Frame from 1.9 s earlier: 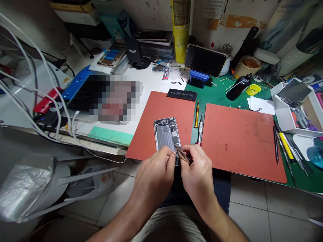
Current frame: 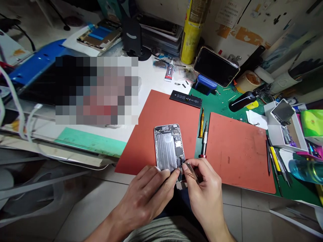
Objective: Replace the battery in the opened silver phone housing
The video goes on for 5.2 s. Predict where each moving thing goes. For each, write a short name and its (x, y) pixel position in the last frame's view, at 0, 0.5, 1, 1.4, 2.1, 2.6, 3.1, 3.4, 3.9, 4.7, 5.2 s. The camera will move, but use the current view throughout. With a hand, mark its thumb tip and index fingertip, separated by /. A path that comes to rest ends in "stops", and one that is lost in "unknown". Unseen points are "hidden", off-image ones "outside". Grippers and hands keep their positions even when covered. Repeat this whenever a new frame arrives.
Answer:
metal tweezers: (192, 172) (233, 191) (205, 193) (187, 195) (186, 195) (184, 192) (184, 192) (185, 192) (186, 196) (189, 192) (194, 202)
left hand: (167, 179)/(179, 173) (163, 181)/(175, 176) (166, 184)/(171, 178) (165, 185)/(169, 181) (163, 186)/(168, 182) (162, 185)/(168, 183) (166, 185)/(172, 178) (166, 185)/(174, 178) (166, 186)/(176, 179) (167, 187)/(175, 179) (169, 186)/(177, 172)
right hand: (188, 166)/(182, 171) (210, 179)/(200, 184) unknown

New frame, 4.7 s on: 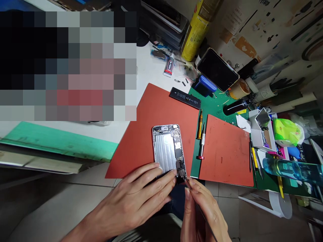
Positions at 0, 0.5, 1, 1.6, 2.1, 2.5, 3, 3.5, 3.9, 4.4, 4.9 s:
metal tweezers: (193, 195) (200, 205) (195, 195) (200, 162) (196, 163) stops
left hand: (166, 192)/(175, 182) (169, 190)/(177, 174) (172, 192)/(179, 174) (177, 193)/(181, 172) (175, 192)/(180, 172) (165, 189)/(176, 175) (166, 186)/(176, 175) (164, 186)/(176, 175) (162, 186)/(175, 176) (164, 187)/(176, 176) (166, 187)/(178, 176)
right hand: (190, 192)/(188, 191) (190, 189)/(189, 186) (191, 193)/(191, 190) (187, 159)/(183, 165) (187, 159)/(184, 171) (186, 159)/(185, 172) (186, 159)/(185, 173) (186, 159)/(181, 165) (187, 159)/(182, 167) (186, 159)/(183, 168) (186, 159)/(184, 171)

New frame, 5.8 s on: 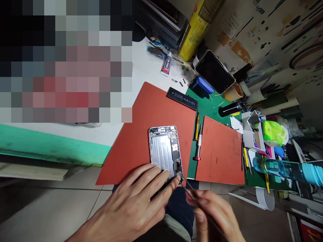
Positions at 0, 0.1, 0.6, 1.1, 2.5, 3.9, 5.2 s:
metal tweezers: (203, 208) (197, 214) (192, 204) (196, 205) (199, 205) (198, 206) (203, 168)
left hand: (167, 194)/(179, 181) (167, 194)/(178, 181) (166, 194)/(174, 184) (167, 194)/(174, 185) (167, 195)/(174, 186) (168, 194)/(177, 182) (169, 192)/(180, 180)
right hand: (200, 203)/(195, 199) (191, 200)/(186, 197) (185, 193)/(184, 188) (185, 192)/(183, 187) (187, 191)/(185, 187) (204, 205)/(193, 202) (196, 161)/(190, 163)

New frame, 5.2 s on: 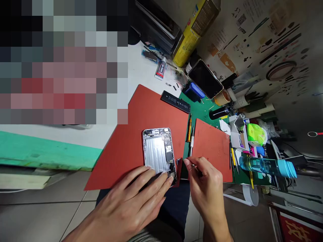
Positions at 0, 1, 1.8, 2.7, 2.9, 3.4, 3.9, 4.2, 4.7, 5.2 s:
metal tweezers: (195, 168) (190, 151) (179, 155) (179, 161) (179, 161) (179, 162) (181, 158) (181, 157) (183, 158) (183, 160)
right hand: (188, 162)/(183, 164) (178, 152)/(180, 158) (173, 157)/(184, 167) (176, 160)/(178, 171) (176, 160)/(180, 171) (177, 160)/(179, 172) (177, 162)/(180, 167) (176, 161)/(178, 167) (176, 162)/(175, 166) (177, 163)/(175, 169)

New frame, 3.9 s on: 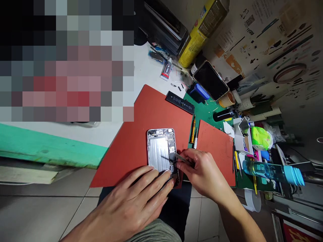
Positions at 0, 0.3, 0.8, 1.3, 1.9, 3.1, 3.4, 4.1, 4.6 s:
metal tweezers: (185, 159) (185, 158) (186, 160) (186, 161) (187, 165) (186, 168) stops
right hand: (180, 163)/(183, 169) (179, 162)/(181, 168) (179, 163)/(178, 167) (180, 164)/(178, 170) (180, 168)/(179, 172) (178, 173)/(180, 174) (178, 174)/(179, 173) (179, 175)/(179, 162) (180, 175)/(179, 163)

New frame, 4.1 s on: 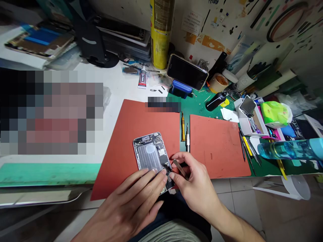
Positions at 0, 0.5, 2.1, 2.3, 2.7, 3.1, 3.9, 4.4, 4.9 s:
metal tweezers: (180, 168) (180, 168) (207, 150) stops
silver screwdriver with red cap: (188, 141) (188, 141) (188, 141) (189, 139) (224, 146) (260, 171) (256, 157) (222, 185) (193, 198)
right hand: (174, 176)/(170, 163) (174, 176)/(170, 164) (188, 158)/(190, 161) (186, 155)/(187, 153) (226, 158)/(220, 153) (267, 170)/(266, 166) (252, 155)/(266, 152) (224, 184)/(241, 173) (192, 199)/(208, 185)

